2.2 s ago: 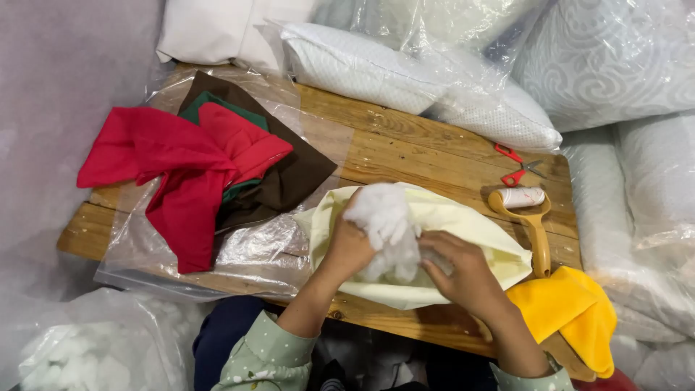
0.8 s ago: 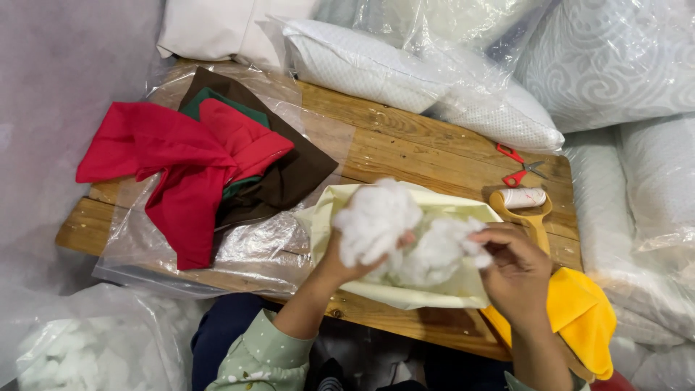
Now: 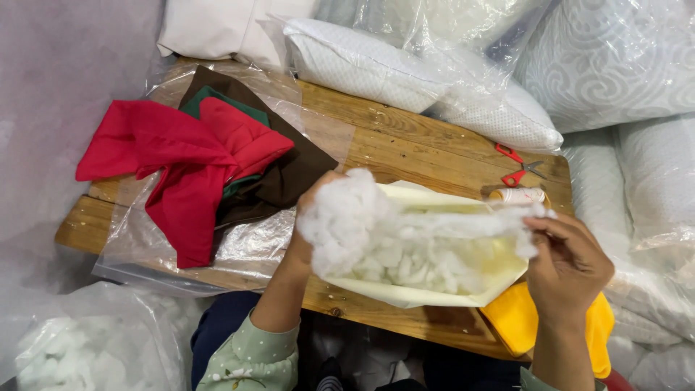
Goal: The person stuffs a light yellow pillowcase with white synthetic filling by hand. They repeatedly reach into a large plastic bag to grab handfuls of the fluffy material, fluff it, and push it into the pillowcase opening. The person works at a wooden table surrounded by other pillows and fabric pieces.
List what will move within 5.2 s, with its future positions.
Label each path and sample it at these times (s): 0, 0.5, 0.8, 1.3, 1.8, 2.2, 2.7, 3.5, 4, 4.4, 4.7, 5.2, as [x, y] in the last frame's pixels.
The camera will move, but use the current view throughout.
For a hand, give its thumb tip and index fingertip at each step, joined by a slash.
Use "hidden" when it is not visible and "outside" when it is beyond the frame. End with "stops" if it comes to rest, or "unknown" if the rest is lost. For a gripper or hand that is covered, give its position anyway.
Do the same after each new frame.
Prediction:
handful of white filling: [347, 220] [340, 212] [370, 221] [372, 227] [368, 209] [386, 226] [411, 259] [391, 224] [353, 195] [411, 240] [393, 211] [411, 240]
left hand: [370, 214]/[369, 198] [346, 206]/[356, 192] [360, 212]/[379, 202] [352, 200]/[380, 195] [398, 225]/[400, 203] [409, 251]/[401, 193] [410, 251]/[422, 233] [387, 218]/[392, 208] [339, 212]/[356, 186] [390, 247]/[413, 224] [376, 223]/[385, 179] [397, 245]/[423, 219]
right hand: [541, 237]/[531, 220] [515, 234]/[497, 223] [497, 224]/[487, 212] [463, 245]/[448, 238] [403, 267]/[405, 243] [410, 266]/[436, 220] [444, 247]/[438, 245] [471, 258]/[465, 231] [488, 231]/[480, 244] [432, 245]/[429, 241] [447, 246]/[458, 218] [426, 251]/[433, 227]

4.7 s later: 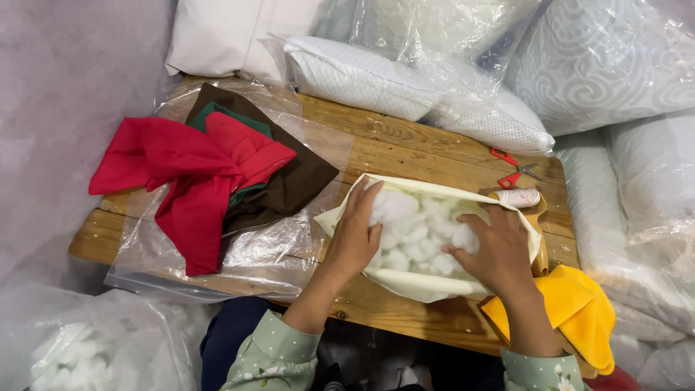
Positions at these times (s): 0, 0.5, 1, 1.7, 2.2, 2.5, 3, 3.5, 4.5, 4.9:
light yellow pillowcase: [426, 239] [426, 239] [426, 239] [426, 239] [426, 239] [426, 239] [440, 230] [467, 246] [473, 249] [451, 251]
handful of white filling: [393, 215] [412, 241] [363, 203] [421, 247] [439, 218] [417, 236] hidden hidden hidden hidden
left hand: [378, 227]/[385, 185] [398, 248]/[422, 221] [360, 219]/[371, 186] [399, 254]/[419, 234] [351, 197]/[348, 207] [395, 234]/[418, 227] [366, 221]/[364, 208] [355, 211]/[362, 196] [323, 204]/[339, 207] [309, 224]/[328, 188]
right hand: [448, 248]/[457, 220] [426, 251]/[432, 228] [488, 227]/[478, 222] [445, 255]/[433, 245] [503, 237]/[498, 224] [425, 262]/[424, 243] [404, 266]/[401, 238] [492, 238]/[499, 223] [586, 222]/[585, 266] [561, 222]/[566, 253]

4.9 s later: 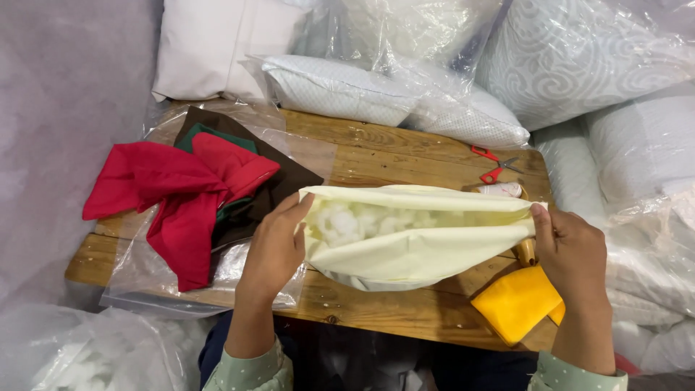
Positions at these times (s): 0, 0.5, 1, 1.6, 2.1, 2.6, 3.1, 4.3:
light yellow pillowcase: [413, 237] [414, 242] [411, 244] [413, 242] [409, 247] [413, 222] [424, 240] [423, 258]
left hand: [293, 228]/[310, 192] [322, 263]/[319, 188] [327, 248]/[329, 186] [325, 218]/[316, 177] [313, 242]/[316, 241] [279, 190]/[285, 185] [278, 191]/[284, 185] [353, 205]/[357, 196]
right hand: [537, 209]/[545, 239] [444, 247]/[443, 217] [452, 289]/[483, 188] [515, 215]/[496, 218] [512, 228]/[504, 214] [590, 211]/[576, 200] [586, 220]/[576, 209] [449, 321]/[461, 208]

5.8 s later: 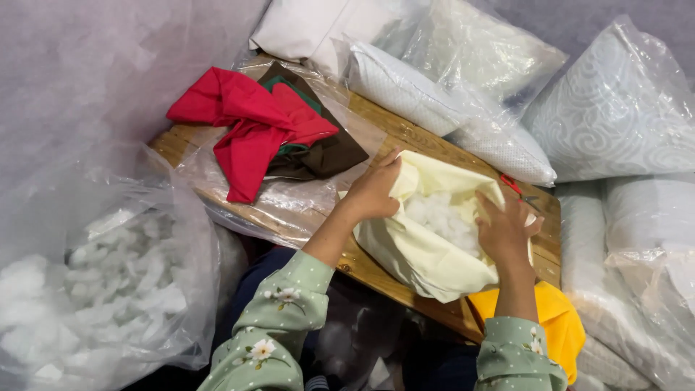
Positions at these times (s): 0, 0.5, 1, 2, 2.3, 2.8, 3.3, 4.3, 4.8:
light yellow pillowcase: [434, 228] [447, 229] [388, 212] stops
handful of white filling: hidden hidden hidden hidden hidden [195, 269] [234, 240] [465, 192] [449, 184]
left hand: [388, 201]/[399, 156] [408, 170]/[393, 141] [293, 210]/[299, 182] [248, 335]/[265, 307] [259, 334]/[273, 307] [261, 334]/[273, 306] [267, 340]/[261, 315] [492, 197]/[492, 176] [461, 194]/[445, 169]
right hand: [483, 218]/[482, 192] [571, 210]/[574, 203] unknown

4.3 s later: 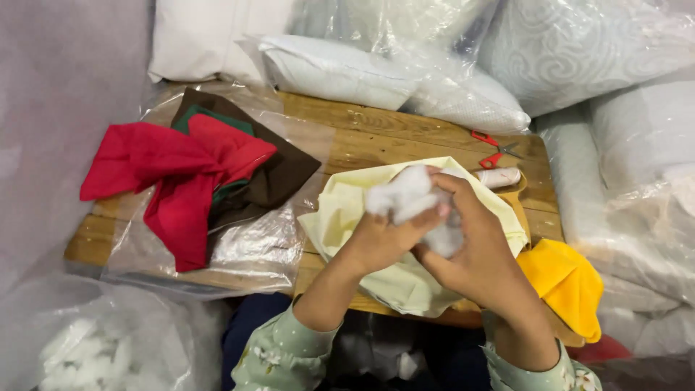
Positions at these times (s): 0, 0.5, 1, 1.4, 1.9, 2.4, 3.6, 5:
handful of white filling: [413, 204] [398, 190] [389, 191] [382, 203] [359, 198] [360, 206] [347, 214] [372, 208]
left hand: [444, 203]/[442, 171] [412, 202]/[390, 171] [392, 214]/[364, 136] [392, 213]/[404, 195] [351, 219]/[367, 191] [375, 233]/[395, 205] [357, 230]/[377, 209] [388, 224]/[394, 201]
right hand: [418, 238]/[422, 180] [427, 220]/[432, 195] [435, 210]/[422, 205] [435, 208]/[433, 207] [519, 171]/[522, 168] [440, 216]/[436, 205] [501, 168]/[504, 167] [422, 248]/[436, 165]

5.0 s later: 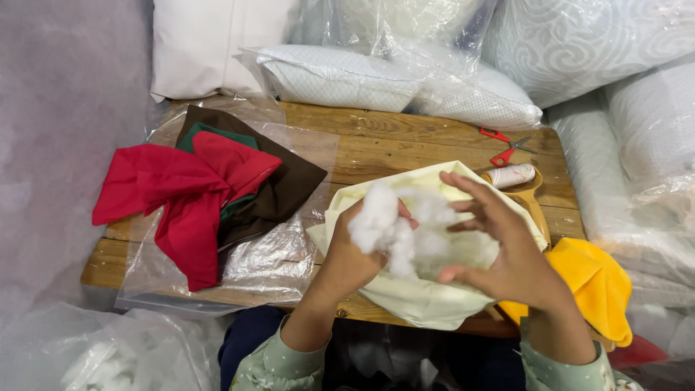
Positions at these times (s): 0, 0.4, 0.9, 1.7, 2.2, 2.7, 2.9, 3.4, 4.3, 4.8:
handful of white filling: [382, 228] [377, 233] [328, 196] [445, 224] [428, 223] [369, 206] [419, 223] [424, 231] [423, 242] [415, 238]
left hand: [399, 244]/[405, 220] [392, 236]/[399, 220] [351, 188]/[344, 181] [423, 226]/[445, 203] [407, 230]/[425, 207] [348, 226]/[370, 191] [385, 240]/[405, 197] [416, 235]/[434, 215] [388, 270]/[416, 218] [396, 241]/[422, 197]
right hand: [436, 269]/[448, 182] [481, 228]/[470, 214] [522, 214]/[519, 219] [459, 216]/[451, 225] [432, 232]/[428, 209] [534, 196]/[524, 180] [476, 213]/[465, 191] [432, 235]/[427, 226] [451, 250]/[442, 224] [423, 245]/[413, 233]

